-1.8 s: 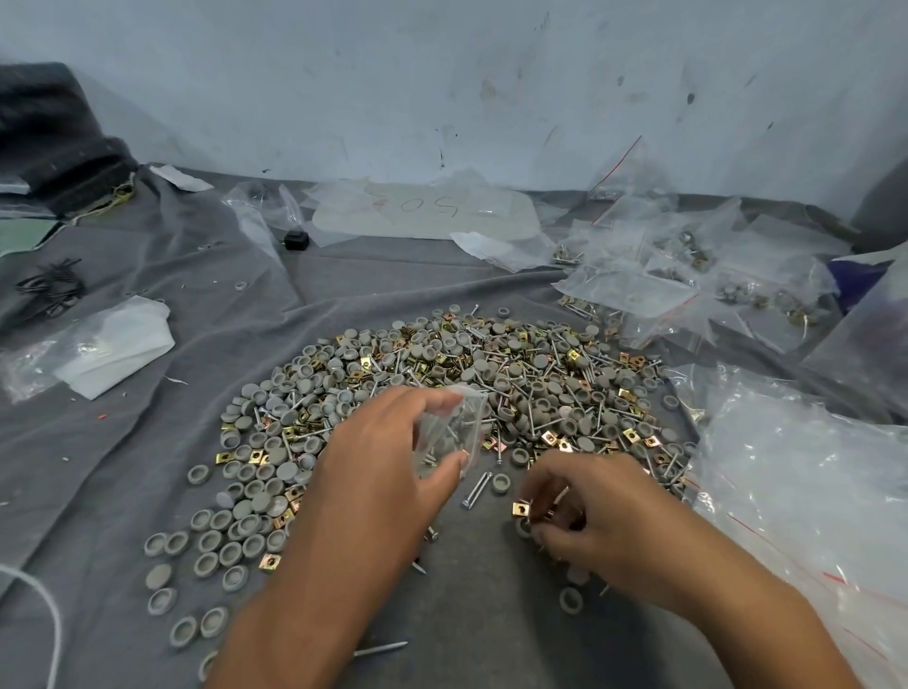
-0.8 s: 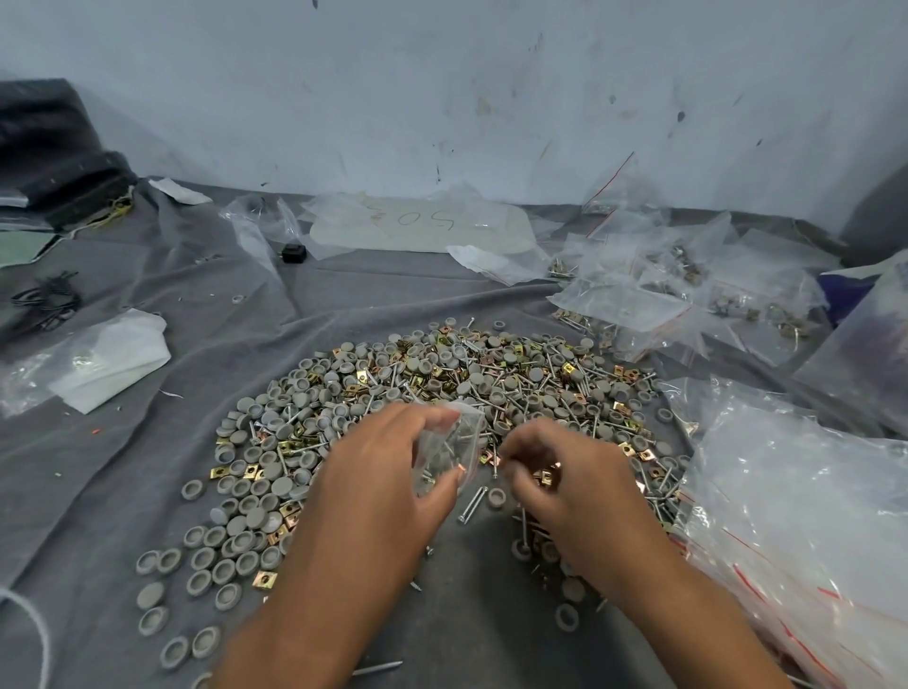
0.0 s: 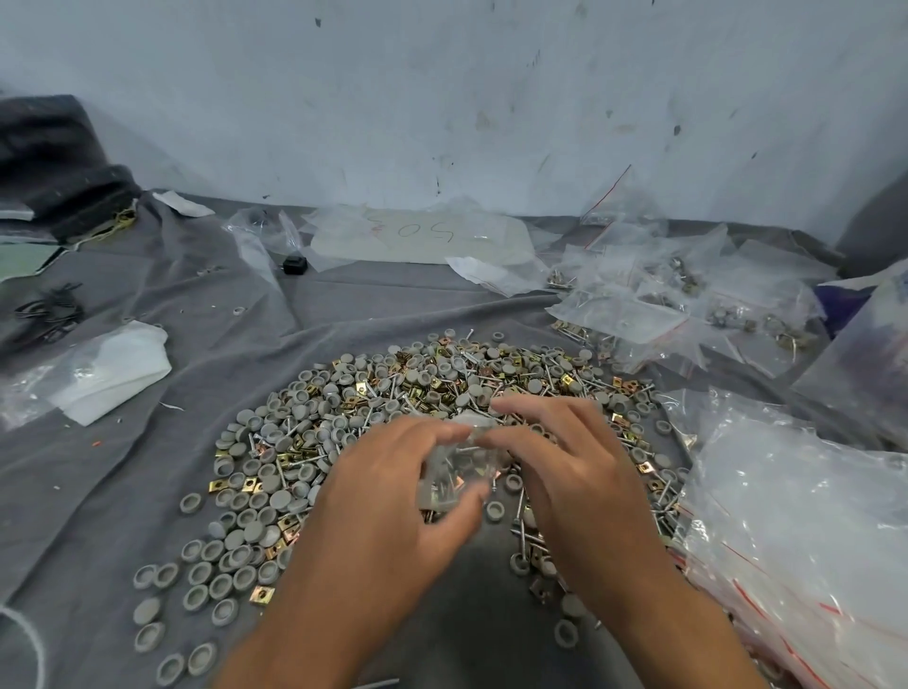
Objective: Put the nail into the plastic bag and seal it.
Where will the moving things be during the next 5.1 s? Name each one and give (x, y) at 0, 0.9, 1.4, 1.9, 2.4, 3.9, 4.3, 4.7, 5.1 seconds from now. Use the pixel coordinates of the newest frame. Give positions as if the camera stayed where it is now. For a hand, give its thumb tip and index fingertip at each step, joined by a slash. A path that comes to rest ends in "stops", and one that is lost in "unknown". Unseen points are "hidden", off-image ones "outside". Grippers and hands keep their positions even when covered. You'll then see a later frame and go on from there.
small clear zip bag: (457, 472) (481, 486) (486, 490) (487, 491) (481, 494) (495, 490) (499, 489) (518, 473) (504, 490)
left hand: (497, 494)/(485, 436) (477, 464)/(465, 420) (491, 470)/(469, 422) (482, 471)/(445, 416) (462, 469)/(410, 428) (473, 467)/(408, 432) (474, 467)/(406, 439) (482, 449)/(423, 423) (487, 455)/(417, 442)
right hand: (516, 447)/(488, 433) (519, 423)/(522, 405) (494, 454)/(517, 422) (487, 461)/(518, 415) (492, 473)/(519, 407) (517, 456)/(535, 416) (521, 451)/(552, 415) (532, 436)/(559, 405) (523, 457)/(552, 394)

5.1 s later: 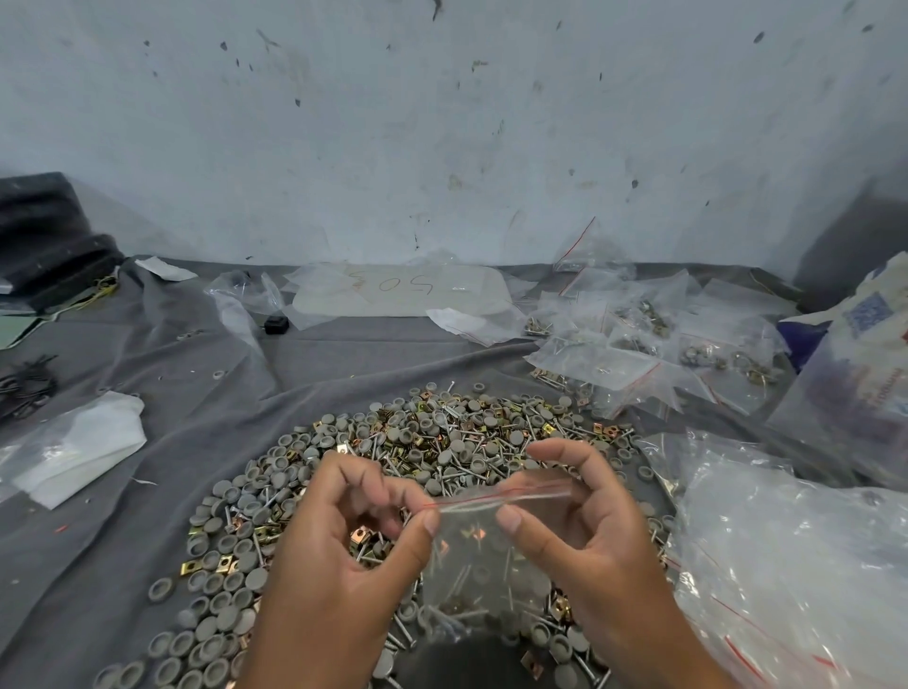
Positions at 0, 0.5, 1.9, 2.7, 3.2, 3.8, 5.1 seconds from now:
small clear zip bag: (485, 557) (485, 570) (496, 555) (644, 382) stops
small clear zip bag: hidden hidden hidden hidden hidden (767, 482) (471, 514)
left hand: (462, 527)/(390, 519) (455, 541)/(415, 512) (435, 525)/(391, 492) (408, 495)/(383, 447) (408, 499)/(388, 458) (483, 548)/(481, 526) (503, 561)/(487, 530)
right hand: (496, 528)/(524, 458) (473, 541)/(506, 470) (510, 492)/(497, 457) (708, 445)/(715, 425) (795, 609)/(809, 549) (798, 437)/(748, 427) (484, 525)/(493, 508)

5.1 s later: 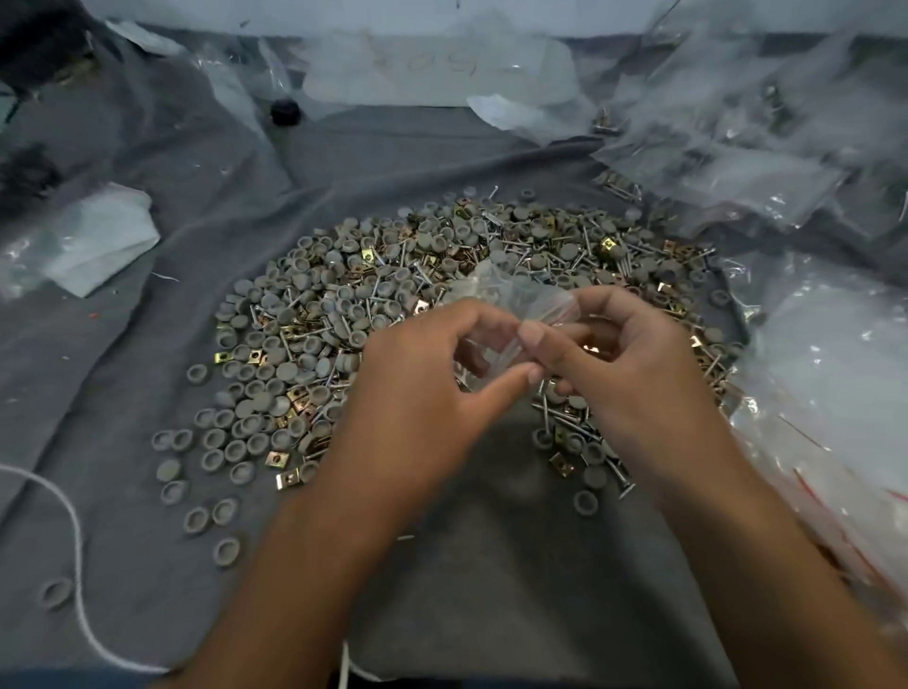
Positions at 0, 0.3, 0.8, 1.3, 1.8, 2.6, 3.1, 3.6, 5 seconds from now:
small clear zip bag: (514, 315) (510, 322) (478, 295) (481, 301) (469, 296) (476, 323) (461, 324) (459, 327) (453, 322)
steel nail: hidden hidden (543, 383) (543, 383) (557, 356) (499, 351) hidden hidden hidden
steel nail: hidden hidden hidden (547, 423) (547, 423) (547, 423) (539, 391) (495, 323) hidden
left hand: (547, 367)/(531, 334) (497, 361)/(504, 322) (458, 332)/(481, 322) (474, 352)/(488, 328) (465, 345)/(482, 306) (515, 377)/(498, 306) (487, 373)/(470, 292) (485, 370)/(464, 291) (473, 368)/(456, 288)
right hand: (530, 325)/(540, 313) (526, 347)/(545, 320) (531, 410)/(555, 399) (555, 410)/(553, 381) (558, 365)/(571, 332) (497, 358)/(520, 314) (534, 392)/(534, 392) (508, 342)/(506, 317) (533, 332)/(540, 318)

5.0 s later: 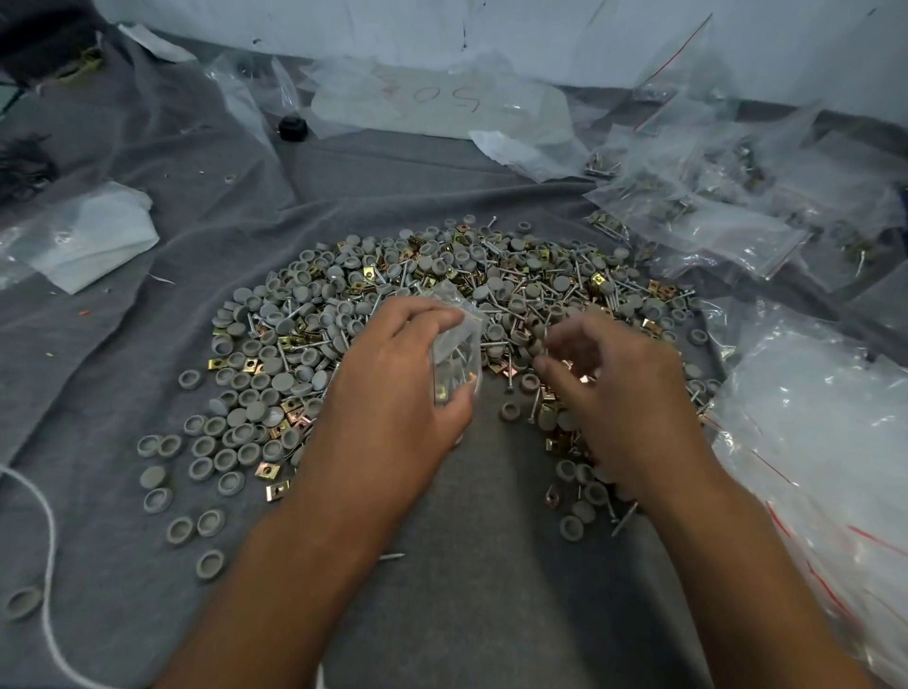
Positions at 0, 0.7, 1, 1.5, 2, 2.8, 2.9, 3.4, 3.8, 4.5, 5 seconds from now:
small clear zip bag: (455, 344) (465, 348) (461, 348) (457, 354) (429, 336) (448, 350) (448, 349) (397, 300) (394, 302) (407, 311) (402, 310)
steel nail: (542, 348) (505, 338) hidden hidden hidden hidden hidden hidden hidden hidden hidden
left hand: (472, 390)/(460, 312) (487, 400)/(478, 316) (478, 398)/(471, 316) (478, 397)/(472, 325) (446, 371)/(430, 294) (473, 390)/(460, 316) (472, 389)/(462, 314) (416, 336)/(391, 255) (412, 334)/(384, 253) (422, 343)/(403, 268) (418, 339)/(399, 266)
right hand: (530, 358)/(537, 345) (523, 331)/(519, 328) (504, 373)/(510, 358) (474, 356)/(481, 335) (436, 440)/(431, 400) (474, 350)/(478, 317) (467, 353)/(480, 313) (442, 410)/(425, 377) (423, 415)/(415, 407) (417, 420)/(405, 392) (413, 446)/(407, 443)

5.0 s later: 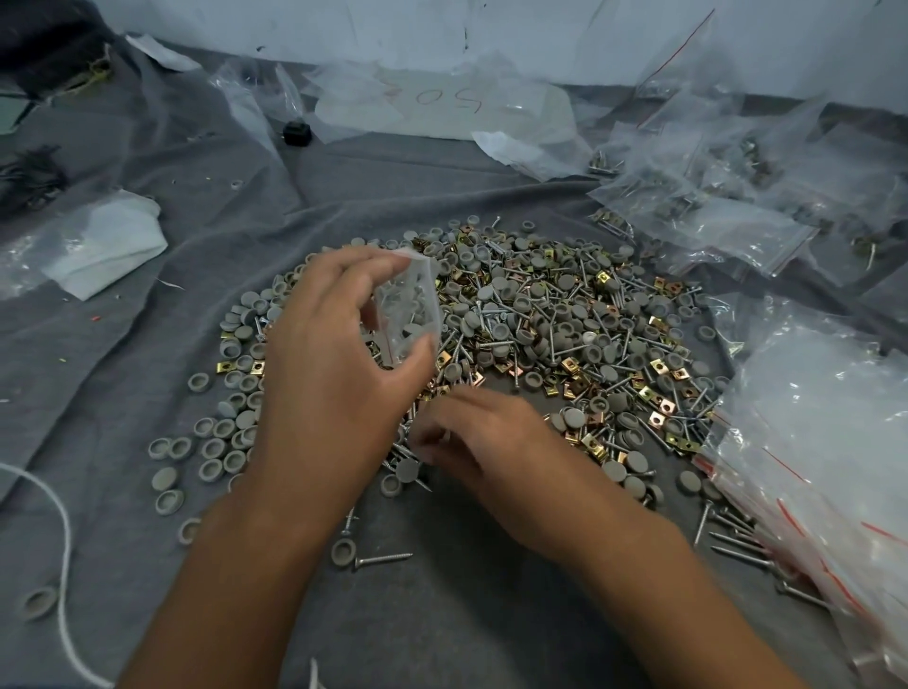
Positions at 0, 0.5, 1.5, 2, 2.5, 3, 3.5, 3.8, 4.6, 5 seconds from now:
small clear zip bag: (407, 310) (414, 314) (439, 324) (429, 322) (428, 322) (407, 296) (384, 321) (393, 333) (426, 349) (426, 348)
gray plastic cap: hidden hidden hidden (461, 501) (492, 470) hidden hidden hidden hidden hidden
left hand: (424, 338)/(403, 266) (434, 347)/(413, 273) (467, 358)/(447, 278) (452, 357)/(434, 279) (449, 358)/(433, 279) (437, 323)/(405, 241) (397, 353)/(386, 274) (409, 362)/(402, 285) (449, 382)/(446, 307) (452, 380)/(445, 302)
right hand: (421, 446)/(414, 442) (439, 417)/(434, 414) (475, 365)/(486, 352) (453, 416)/(462, 407) (483, 451)/(467, 443) (491, 323)/(507, 324) (417, 418)/(409, 380) (446, 404)/(439, 403) (446, 348)/(461, 320) (450, 341)/(463, 316)

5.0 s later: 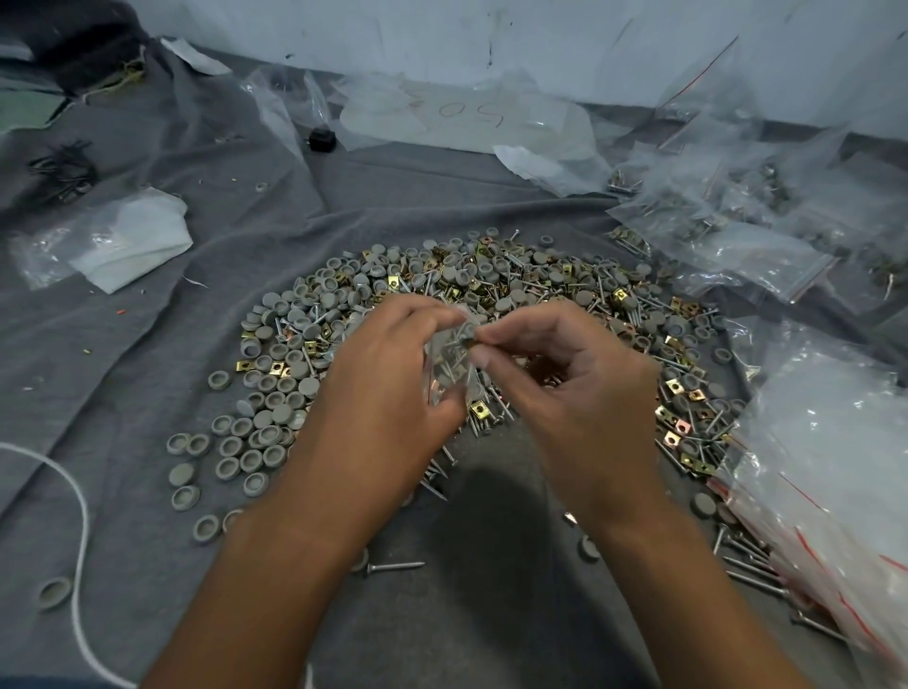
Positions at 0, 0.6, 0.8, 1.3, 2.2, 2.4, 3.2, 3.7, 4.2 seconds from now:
small clear zip bag: (448, 358) (431, 342) (435, 347) (446, 351) (432, 339) (432, 343) (431, 336) (432, 337) (438, 342)
square brass clip: hidden hidden (497, 373) (473, 345) hidden hidden hidden hidden hidden
square brass clip: hidden hidden hidden hidden hidden hidden hidden (440, 415) (483, 339)
left hand: (472, 391)/(469, 313) (455, 376)/(446, 297) (460, 379)/(451, 302) (474, 364)/(476, 336) (420, 337)/(441, 293) (433, 353)/(452, 300) (419, 344)/(445, 289) (419, 344)/(445, 290) (433, 359)/(455, 301)
right hand: (474, 352)/(489, 328) (483, 411)/(473, 397) (499, 374)/(488, 364) (481, 350)/(480, 325) (453, 411)/(447, 412) (477, 362)/(466, 362) (425, 430)/(422, 419) (422, 428)/(423, 392) (485, 352)/(481, 338)

